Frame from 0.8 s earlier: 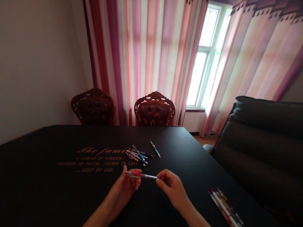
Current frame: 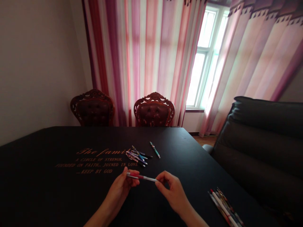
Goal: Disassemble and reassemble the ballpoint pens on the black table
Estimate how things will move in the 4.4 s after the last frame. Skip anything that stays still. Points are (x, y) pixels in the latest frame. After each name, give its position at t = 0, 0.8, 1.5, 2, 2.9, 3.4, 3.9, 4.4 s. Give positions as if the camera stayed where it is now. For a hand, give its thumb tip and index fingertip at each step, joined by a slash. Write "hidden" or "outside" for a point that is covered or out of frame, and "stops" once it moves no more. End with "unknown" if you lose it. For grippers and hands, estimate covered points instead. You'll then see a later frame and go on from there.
white pen with red grip: (143, 178) (181, 183) hidden hidden hidden hidden hidden hidden
green patterned pen barrel: (154, 148) (154, 148) (154, 148) (154, 148) (146, 151) (136, 180) (138, 183) (134, 188)
teal pen grip sleeve: (158, 154) (158, 154) (158, 154) (158, 154) (154, 160) (149, 182) (150, 185) (147, 187)
left hand: (129, 166)/(139, 173) (130, 169)/(138, 174) (134, 172)/(140, 178) (136, 175)/(142, 182) unknown
right hand: (157, 182)/(156, 184) (194, 196)/(193, 201) unknown

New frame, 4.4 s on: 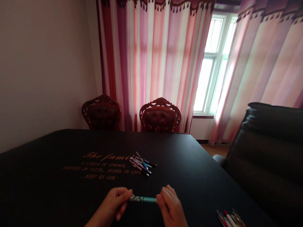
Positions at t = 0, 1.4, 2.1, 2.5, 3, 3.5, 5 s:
green patterned pen barrel: (136, 199) (125, 196) (135, 208) (136, 206) (137, 206) (137, 206) (131, 202)
teal pen grip sleeve: (150, 200) (133, 193) (144, 208) (147, 204) (148, 203) (147, 206) (164, 198)
left hand: (133, 188)/(130, 202) (128, 193)/(129, 197) (135, 209)/(141, 206) (136, 208)/(137, 211) (136, 207)/(137, 210) (136, 208)/(137, 210) (133, 205)/(132, 208)
right hand: (158, 195)/(158, 205) (159, 203)/(160, 207) (150, 204)/(153, 216) (152, 202)/(155, 211) (154, 204)/(155, 207) (153, 205)/(152, 204) (166, 193)/(165, 194)

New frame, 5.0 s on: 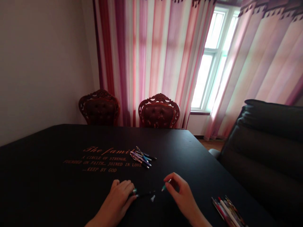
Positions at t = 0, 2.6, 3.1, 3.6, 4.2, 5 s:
green patterned pen barrel: (133, 192) hidden hidden hidden (143, 201) (135, 199)
teal pen grip sleeve: (164, 187) hidden hidden hidden (150, 203) (143, 188)
silver-white pen grip tube: hidden hidden hidden (167, 195) (165, 194) (156, 185)

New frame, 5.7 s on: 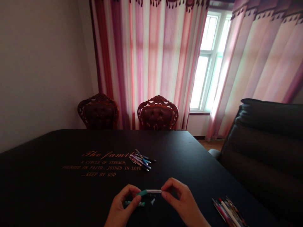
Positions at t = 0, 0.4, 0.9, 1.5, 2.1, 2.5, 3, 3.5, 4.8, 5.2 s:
green patterned pen barrel: (133, 203) (133, 203) (133, 203) (133, 203) (133, 203) (133, 203) (133, 203) (133, 203) (134, 189) (133, 190)
teal pen grip sleeve: (142, 192) (145, 199) (148, 206) (162, 188) (163, 184) (163, 183) (163, 185) (158, 191) (164, 182) (162, 185)
black ink refill: hidden hidden hidden (141, 195) (143, 185) (144, 188) (145, 189) (146, 194) (153, 181) (151, 186)
silver-white pen grip tube: (154, 191) (155, 197) (143, 207) (158, 188) (159, 184) (159, 183) (158, 185) (153, 192) (159, 182) (158, 186)
left hand: (142, 195)/(141, 197) (144, 201)/(143, 203) (148, 208)/(146, 210) (130, 193)/(132, 190) (132, 188)/(132, 191) (133, 191)/(133, 194) (133, 191)/(133, 194) (137, 196)/(137, 198) (133, 192)/(133, 192) (134, 192)/(133, 193)
right hand: (163, 193)/(163, 193) (160, 197)/(160, 197) (153, 207)/(154, 206) (167, 187)/(166, 187) (167, 183)/(166, 183) (167, 184)/(166, 183) (167, 185)/(166, 184) (162, 192)/(161, 190) (169, 182)/(168, 182) (167, 185)/(166, 184)

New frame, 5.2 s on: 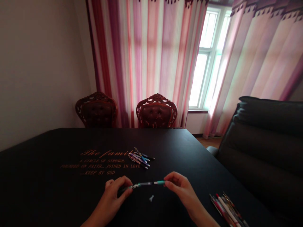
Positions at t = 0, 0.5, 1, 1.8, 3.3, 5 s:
green patterned pen barrel: (131, 187) (137, 193) (138, 196) (137, 194) (137, 194) (143, 183)
teal pen grip sleeve: (160, 182) (155, 189) (153, 192) (152, 192) (149, 191) (157, 181)
silver-white pen grip tube: (156, 183) (149, 191) hidden hidden hidden hidden
left hand: (132, 189)/(132, 190) (138, 195)/(137, 196) (139, 199)/(138, 200) (138, 196)/(137, 196) (134, 195)/(139, 193) unknown
right hand: (165, 182)/(164, 181) (159, 190)/(160, 188) (158, 189)/(159, 194) (158, 188)/(162, 201) (155, 189)/(157, 201) (161, 182)/(162, 181)

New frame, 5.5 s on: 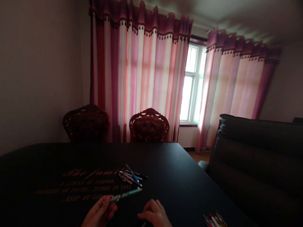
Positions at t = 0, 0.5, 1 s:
small translucent pen tip cone: (152, 210) (160, 197) (156, 204)
right hand: outside/(137, 220) (159, 196)/(159, 194) (155, 206)/(156, 207)

